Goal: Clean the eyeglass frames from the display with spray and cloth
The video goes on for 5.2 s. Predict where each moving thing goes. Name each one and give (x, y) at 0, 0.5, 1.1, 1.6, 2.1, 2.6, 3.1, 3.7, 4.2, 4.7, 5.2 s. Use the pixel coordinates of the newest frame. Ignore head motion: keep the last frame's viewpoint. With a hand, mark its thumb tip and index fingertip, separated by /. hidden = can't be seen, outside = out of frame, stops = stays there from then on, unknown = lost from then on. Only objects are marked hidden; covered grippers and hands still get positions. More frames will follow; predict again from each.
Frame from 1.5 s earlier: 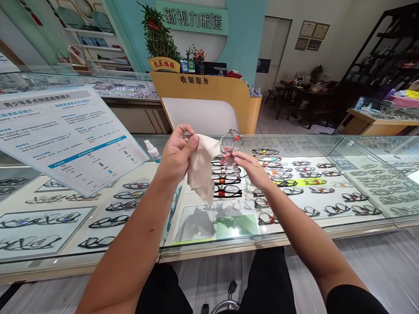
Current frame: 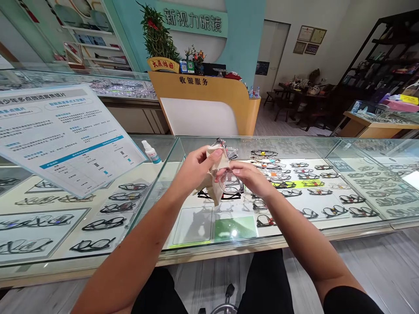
beige cleaning cloth: (218, 173) (224, 155) (220, 158) (220, 157) (222, 159) (225, 154) (225, 158) (221, 157) stops
clear-framed eyeglasses: (223, 159) (229, 161) (226, 160) (225, 161) (226, 162) (228, 163) (228, 166) (227, 169) (226, 169) (225, 170) (226, 165)
left hand: (225, 149)/(220, 160) (228, 156)/(227, 153) (229, 158)/(221, 153) (225, 151)/(224, 149) (232, 162)/(222, 155) (223, 146)/(225, 157) (229, 154)/(226, 155) (223, 147)/(223, 159) (224, 149)/(221, 161) (228, 155)/(222, 159) (229, 158)/(225, 161)
right hand: (230, 171)/(220, 178) (228, 168)/(226, 176) (225, 168)/(230, 174) (225, 171)/(224, 174) (225, 175)/(220, 181) (229, 165)/(222, 173) (227, 169)/(222, 178) (227, 169)/(222, 179) (225, 169)/(221, 180) (227, 169)/(224, 179) (228, 166)/(223, 175)

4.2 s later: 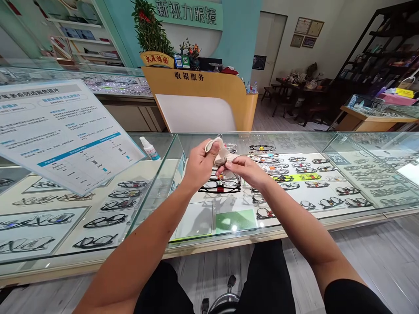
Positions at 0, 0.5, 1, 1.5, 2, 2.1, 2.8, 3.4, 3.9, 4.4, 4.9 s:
beige cleaning cloth: (219, 153) (219, 153) (220, 153) (223, 152) (204, 145) (194, 140) (205, 145) (213, 160) (226, 158) (233, 169) (230, 164)
clear-framed eyeglasses: (225, 163) (224, 163) (225, 159) (229, 158) (231, 153) (233, 150) (235, 148) (243, 142) (243, 142) (238, 142) (238, 142)
left hand: (223, 143)/(220, 155) (227, 148)/(221, 153) (228, 151)/(224, 155) (232, 154)/(224, 150) (183, 121)/(189, 131) (166, 116)/(177, 126) (207, 141)/(189, 137) (219, 148)/(214, 131) (224, 145)/(226, 149) (238, 157)/(240, 158) (231, 151)/(231, 159)
right hand: (224, 163)/(220, 173) (226, 163)/(223, 173) (227, 159)/(223, 169) (228, 159)/(223, 167) (235, 152)/(229, 161) (237, 150)/(231, 158) (239, 148)/(232, 156) (246, 141)/(239, 149) (245, 140)/(238, 145) (240, 144)/(234, 148) (240, 144)/(234, 149)

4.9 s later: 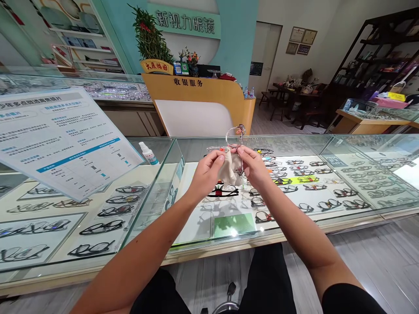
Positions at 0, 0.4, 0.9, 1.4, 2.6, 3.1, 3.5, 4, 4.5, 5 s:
left hand: (229, 155)/(229, 162) (223, 148)/(223, 156) (235, 163)/(227, 158) (240, 164)/(226, 160) (240, 164)/(235, 158) (243, 168)/(236, 159) (232, 155)/(231, 160) (237, 161)/(235, 155) (238, 168)/(236, 159) (226, 153)/(231, 158)
right hand: (237, 148)/(232, 153) (239, 147)/(233, 151) (238, 149)/(231, 152) (237, 150)/(231, 155) (234, 151)/(226, 155) (227, 158)/(231, 165) (232, 155)/(227, 169) (234, 152)/(225, 158) (234, 151)/(227, 160) (233, 153)/(225, 154)

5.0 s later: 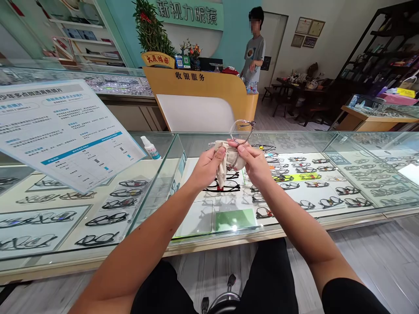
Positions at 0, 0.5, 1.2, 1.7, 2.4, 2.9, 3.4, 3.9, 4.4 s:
beige cleaning cloth: (227, 160) (210, 169) (202, 136) (147, 106) (165, 107) (162, 107) (158, 100) (166, 97) (162, 101)
clear-framed eyeglasses: (239, 142) (249, 136) (237, 131) (220, 95) (220, 78) (222, 78) (218, 77) stops
left hand: (227, 147)/(232, 153) (220, 141)/(215, 155) (234, 148)/(228, 109) (209, 118)/(186, 66) (209, 99)/(184, 62) (203, 96)/(184, 70) (204, 95)/(176, 60) (213, 95)/(186, 53) (208, 94)/(180, 59)
right hand: (235, 148)/(227, 149) (253, 135)/(244, 138) (238, 127)/(237, 147) (243, 93)/(233, 91) (238, 102)/(249, 67) (240, 101)/(249, 68) (241, 99)/(245, 78) (239, 100)/(239, 85) (240, 97)/(244, 85)

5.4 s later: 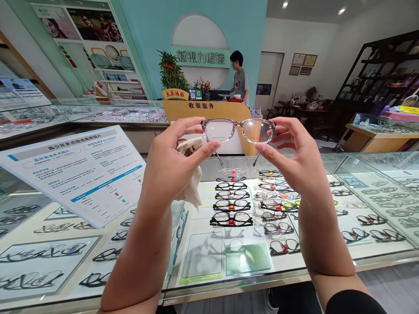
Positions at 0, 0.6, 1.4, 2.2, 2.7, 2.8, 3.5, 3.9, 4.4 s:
beige cleaning cloth: (191, 166) (193, 154) (202, 151) (200, 149) (201, 151) (201, 151) (207, 152) (215, 155) (213, 164)
clear-framed eyeglasses: (238, 130) (239, 129) (238, 122) (234, 123) (239, 128) (239, 128) (243, 131) (246, 140) (248, 148)
left hand: (221, 144)/(207, 121) (228, 143)/(206, 116) (234, 139)/(201, 106) (229, 141)/(195, 107) (234, 144)/(201, 109) (235, 145)/(202, 111) (237, 149)/(207, 111) (247, 161)/(227, 121) (246, 169)/(229, 128)
right hand: (255, 145)/(263, 122) (258, 146)/(262, 122) (256, 143)/(269, 102) (262, 140)/(268, 108) (289, 124)/(276, 114) (287, 124)/(278, 112) (286, 128)/(273, 112) (255, 142)/(253, 143) (253, 151)/(252, 157)

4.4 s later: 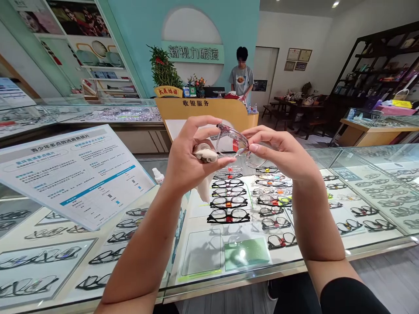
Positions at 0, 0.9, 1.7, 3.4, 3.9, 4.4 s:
beige cleaning cloth: (206, 161) (221, 176) (241, 206) hidden (255, 223) (240, 216)
clear-framed eyeglasses: (241, 145) (240, 129) (278, 185) (274, 213) stops
black eyeglasses with red tag: (271, 182) (271, 182) (271, 182) (271, 182) (283, 187) (270, 178)
left hand: (240, 166)/(221, 125) (242, 144)/(234, 145) (280, 184)/(274, 187) (273, 196)/(274, 196) (272, 191)/(275, 190) (259, 187)/(262, 187)
right hand: (246, 147)/(245, 154) (244, 135)/(243, 139) (264, 297)/(266, 296) (164, 286)/(153, 311) (162, 296)/outside outside

